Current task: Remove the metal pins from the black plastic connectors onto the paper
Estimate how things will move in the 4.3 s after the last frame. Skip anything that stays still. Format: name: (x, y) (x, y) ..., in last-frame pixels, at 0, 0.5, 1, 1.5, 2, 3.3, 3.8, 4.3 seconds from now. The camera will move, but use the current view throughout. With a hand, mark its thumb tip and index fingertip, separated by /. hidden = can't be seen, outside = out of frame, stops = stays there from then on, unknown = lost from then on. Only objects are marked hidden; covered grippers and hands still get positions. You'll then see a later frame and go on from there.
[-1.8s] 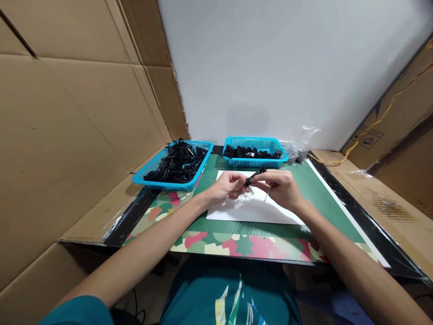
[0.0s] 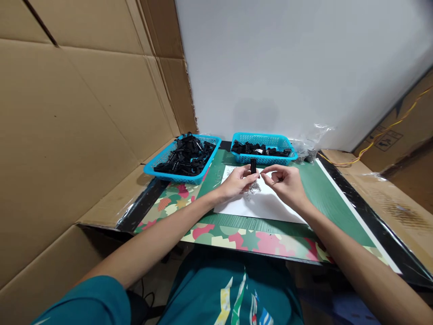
black plastic connector: (253, 167) (257, 168) (258, 168) (259, 172) (259, 174) (268, 190) (267, 192) (263, 193)
thin metal pick tool: (275, 184) (266, 198) (266, 197) (269, 199) (270, 196) hidden (276, 170) (269, 176)
left hand: (263, 173)/(257, 177) (259, 167)/(264, 175) (260, 168)/(265, 175) (262, 171)/(266, 179) (262, 173)/(259, 187) (265, 196)/(261, 191) (264, 199)/(261, 197) (264, 199)/(262, 198)
right hand: (261, 175)/(262, 178) (266, 181)/(259, 186) (268, 181)/(265, 190) (266, 184)/(262, 192) (261, 183)/(256, 185) (275, 169)/(269, 174) (269, 173)/(270, 184) (261, 184)/(264, 192)

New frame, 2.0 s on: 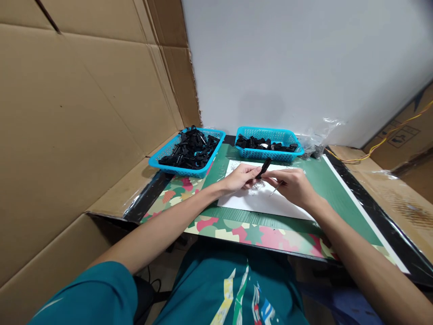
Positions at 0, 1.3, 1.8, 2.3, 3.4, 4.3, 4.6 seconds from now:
black plastic connector: (264, 168) (272, 185) (271, 187) (267, 187) (265, 166) (242, 135) (230, 135)
thin metal pick tool: (275, 190) hidden (282, 165) (274, 171) (296, 153) (275, 160) (275, 162)
left hand: (267, 167)/(263, 181) (268, 191)/(265, 186) (267, 193)/(265, 192) (268, 193)/(266, 192) (258, 170)/(259, 165) (245, 137)/(249, 135) (235, 134)/(240, 134)
right hand: (266, 178)/(260, 179) (280, 163)/(274, 168) (274, 167)/(275, 179) (265, 178)/(268, 186) (289, 156)/(294, 168) (273, 166)/(277, 175) (272, 167)/(278, 177)

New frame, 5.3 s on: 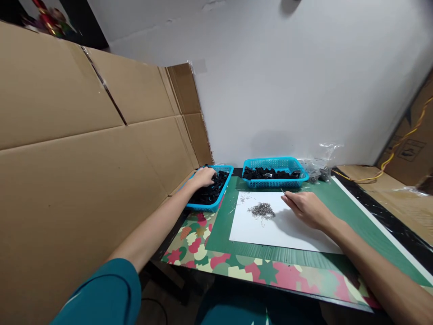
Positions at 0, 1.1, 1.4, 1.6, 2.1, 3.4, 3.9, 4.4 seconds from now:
black plastic connector: hidden hidden (218, 165) (234, 162) (284, 205) (278, 203) (277, 196) (278, 196)
left hand: (213, 182)/(217, 179) (217, 160)/(213, 169) (221, 162)/(218, 166) (234, 163)/(232, 163) (279, 205)/(280, 195) (278, 205)/(276, 201) (282, 208)/(277, 199) (278, 205)/(274, 203)
right hand: (283, 197)/(294, 207) (298, 196)/(300, 199) (294, 203)/(295, 205) (291, 201)/(293, 204) (289, 194)/(291, 196) (282, 203)/(285, 205) (279, 196)/(280, 200) (282, 194)/(285, 197)

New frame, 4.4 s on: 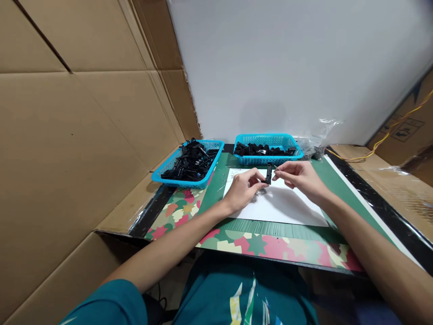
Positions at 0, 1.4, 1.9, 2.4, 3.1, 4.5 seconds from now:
black plastic connector: (269, 174) (274, 188) (273, 189) (273, 188) (274, 190) (277, 189)
thin metal pick tool: (276, 168) (279, 181) (277, 181) (280, 183) (293, 157) (287, 170)
left hand: (268, 183)/(264, 181) (271, 196)/(274, 194) (271, 196)/(273, 193) (271, 196)/(273, 193) (271, 196)/(274, 194) (272, 198)/(277, 191)
right hand: (274, 171)/(276, 175) (281, 184)/(283, 190) (279, 183)/(279, 189) (277, 185)/(278, 190) (286, 160)/(283, 174) (278, 177)/(285, 185)

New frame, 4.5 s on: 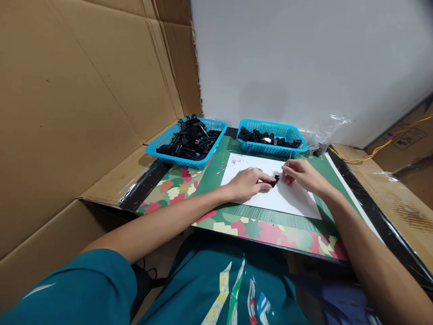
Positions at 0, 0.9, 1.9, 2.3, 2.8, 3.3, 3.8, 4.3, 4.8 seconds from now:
black plastic connector: (275, 180) (275, 179) (275, 179) (273, 180) (274, 180) (276, 180) (273, 171) (253, 147) (251, 150)
thin metal pick tool: (289, 162) (281, 174) (281, 176) (298, 159) (293, 160) (292, 162) (289, 156) hidden hidden
left hand: (270, 188)/(276, 182) (271, 187)/(277, 181) (270, 186)/(276, 182) (271, 187)/(275, 180) (271, 187)/(275, 181) (270, 188)/(276, 181) (272, 174)/(276, 171) (257, 150)/(258, 148) (257, 153)/(258, 152)
right hand: (279, 167)/(284, 176) (281, 177)/(281, 180) (281, 178)/(280, 182) (288, 158)/(282, 169) (277, 168)/(283, 176) (275, 171)/(283, 176) (280, 157)/(286, 167) (258, 183)/(258, 186) (255, 185)/(255, 189)

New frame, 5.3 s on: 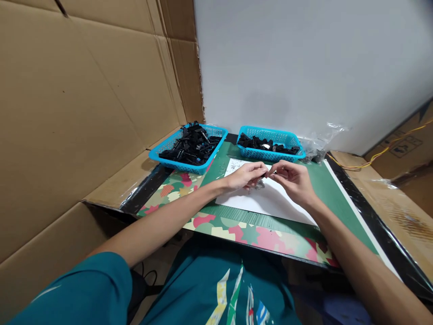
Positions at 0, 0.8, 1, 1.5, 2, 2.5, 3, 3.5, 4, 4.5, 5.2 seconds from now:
black plastic connector: (265, 174) (266, 167) (266, 167) (257, 166) (269, 160) (267, 164) (268, 161) (267, 157) (269, 160) (269, 164) (269, 177)
thin metal pick tool: hidden hidden hidden hidden (272, 192) (272, 193) (273, 188) (280, 184) (281, 185) (280, 186) hidden
left hand: (272, 167)/(265, 176) (271, 169)/(266, 175) (269, 171)/(266, 176) (265, 166)/(266, 168) (268, 174)/(266, 164) (267, 176)/(266, 166) (267, 175)/(265, 166) (266, 173)/(263, 165) (268, 176)/(265, 167) (268, 177)/(267, 170) (272, 180)/(271, 169)

